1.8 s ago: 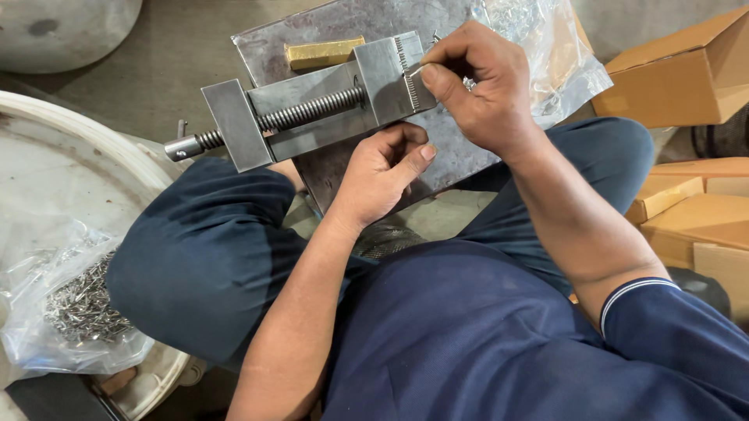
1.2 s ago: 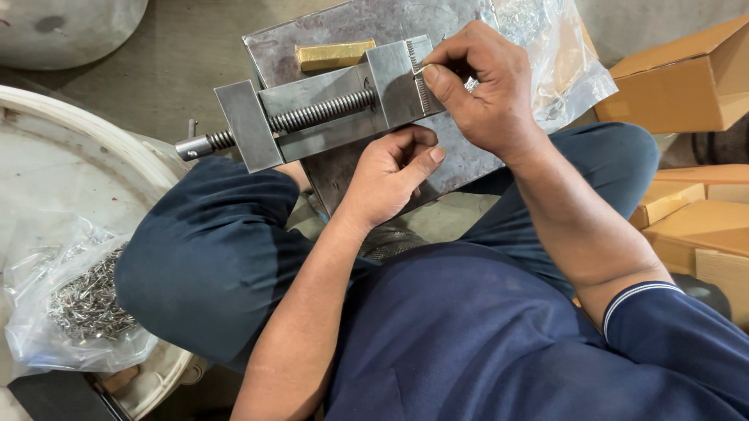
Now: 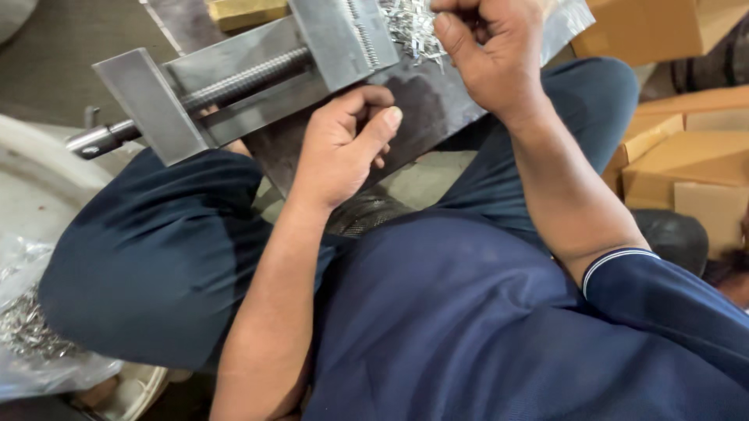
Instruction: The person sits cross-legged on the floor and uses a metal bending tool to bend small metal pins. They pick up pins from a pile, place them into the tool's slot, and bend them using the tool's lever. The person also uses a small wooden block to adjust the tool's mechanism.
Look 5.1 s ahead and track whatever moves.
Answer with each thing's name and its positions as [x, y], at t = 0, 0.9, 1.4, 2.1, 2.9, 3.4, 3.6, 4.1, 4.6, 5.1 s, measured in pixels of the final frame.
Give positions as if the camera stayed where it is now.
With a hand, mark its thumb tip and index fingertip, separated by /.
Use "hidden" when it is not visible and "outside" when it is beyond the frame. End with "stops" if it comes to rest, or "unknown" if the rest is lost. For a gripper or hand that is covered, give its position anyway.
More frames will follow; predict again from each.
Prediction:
small metal pin: hidden hidden [437, 66] [400, 130] [380, 33] [360, 26] stops
left hand: [394, 116]/[396, 107] [387, 128]/[388, 117] [384, 128]/[385, 118] [392, 130]/[405, 137] [395, 116]/[394, 136] [395, 115]/[388, 133] stops
right hand: [439, 21]/[443, 11] [440, 90]/[440, 83] [438, 75]/[448, 61] [401, 139]/[411, 127] [397, 26]/[404, 24] [375, 22]/[382, 19] [373, 22]/[378, 19] [369, 21]/[378, 19] stops

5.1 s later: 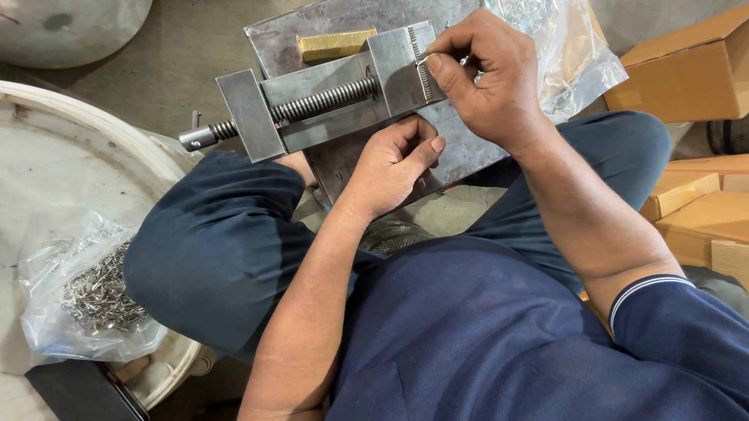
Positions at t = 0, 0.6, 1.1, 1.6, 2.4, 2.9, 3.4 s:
small metal pin: hidden hidden [455, 84] [439, 111] [436, 103] hidden hidden
left hand: [441, 142]/[434, 155] [441, 143]/[432, 154] [441, 146]/[431, 157] [441, 148]/[442, 136] [439, 151]/[439, 138] [364, 183]/[361, 176] [342, 178]/[334, 188]
right hand: [432, 55]/[442, 58] [430, 55]/[438, 56] [464, 84]/[467, 80] [452, 112]/[460, 109] [445, 100]/[454, 100] [472, 122]/[475, 116] [578, 47]/[581, 45]

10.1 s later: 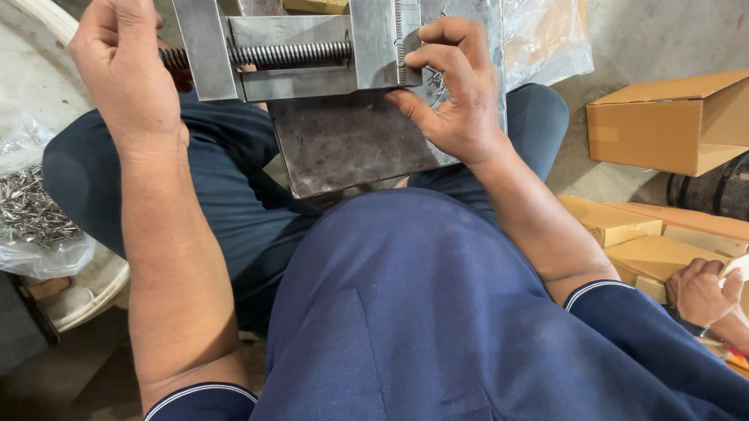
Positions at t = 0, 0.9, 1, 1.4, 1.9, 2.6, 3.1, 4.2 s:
left hand: outside/[159, 37] outside/[157, 36] outside/[157, 35] outside/[150, 35] outside/[151, 30] outside/[150, 32] [122, 24]/[126, 32] [111, 26]/[132, 48]
right hand: [391, 95]/[416, 56] [391, 97]/[411, 67] [394, 99]/[412, 70] [395, 104]/[416, 79] [397, 104]/[418, 75] [395, 101]/[417, 78] [393, 101]/[414, 78] [392, 105]/[411, 78]

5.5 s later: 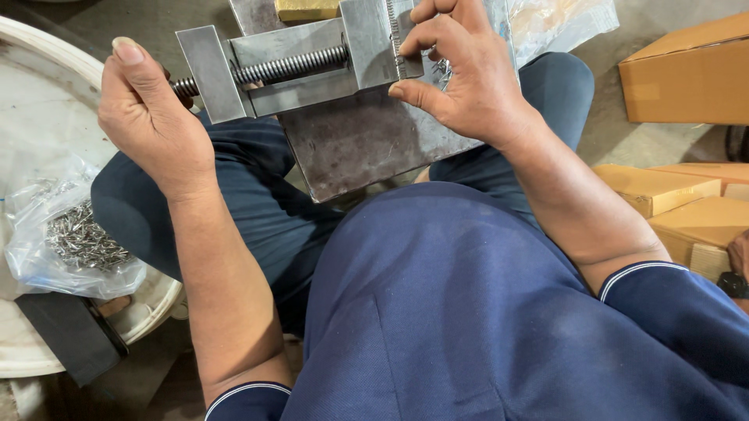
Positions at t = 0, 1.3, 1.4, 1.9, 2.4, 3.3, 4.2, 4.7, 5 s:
left hand: [124, 53]/[170, 96] [125, 45]/[173, 95] [125, 46]/[173, 96] [130, 51]/[170, 89] [138, 56]/[171, 82] [141, 56]/[173, 79] [139, 57]/[175, 81] [139, 54]/[169, 85] [129, 70]/[167, 85]
right hand: [397, 94]/[415, 54] [401, 95]/[407, 44] [401, 94]/[408, 44] [399, 101]/[410, 36] [399, 103]/[411, 42] [397, 94]/[418, 32] [393, 88]/[410, 42] [391, 87]/[401, 45] [391, 84]/[400, 44]

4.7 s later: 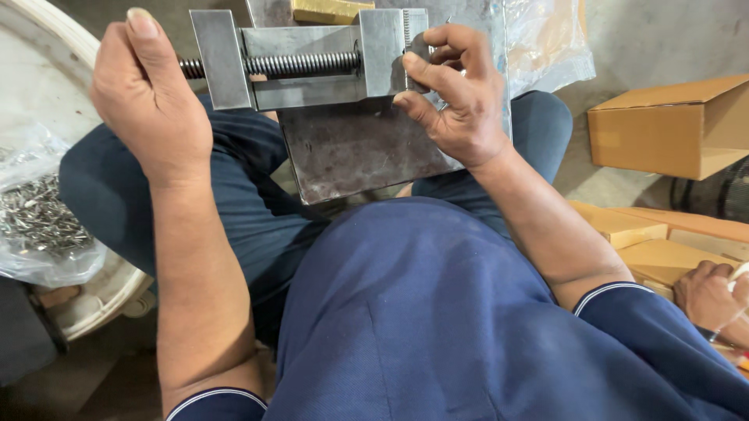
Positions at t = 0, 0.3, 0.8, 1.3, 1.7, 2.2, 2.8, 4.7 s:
left hand: [140, 30]/[165, 67] [129, 44]/[164, 67] [198, 84]/[191, 70] [138, 31]/[142, 49] [169, 61]/[175, 59] [157, 35]/[172, 49] [188, 4]/[149, 50] [322, 32]/[290, 10]
right hand: [393, 100]/[408, 61] [394, 97]/[407, 61] [396, 96]/[411, 60] [398, 97]/[413, 61] [397, 98]/[412, 61] [476, 46]/[476, 14] outside/[389, 13] [477, 104]/[476, 90]

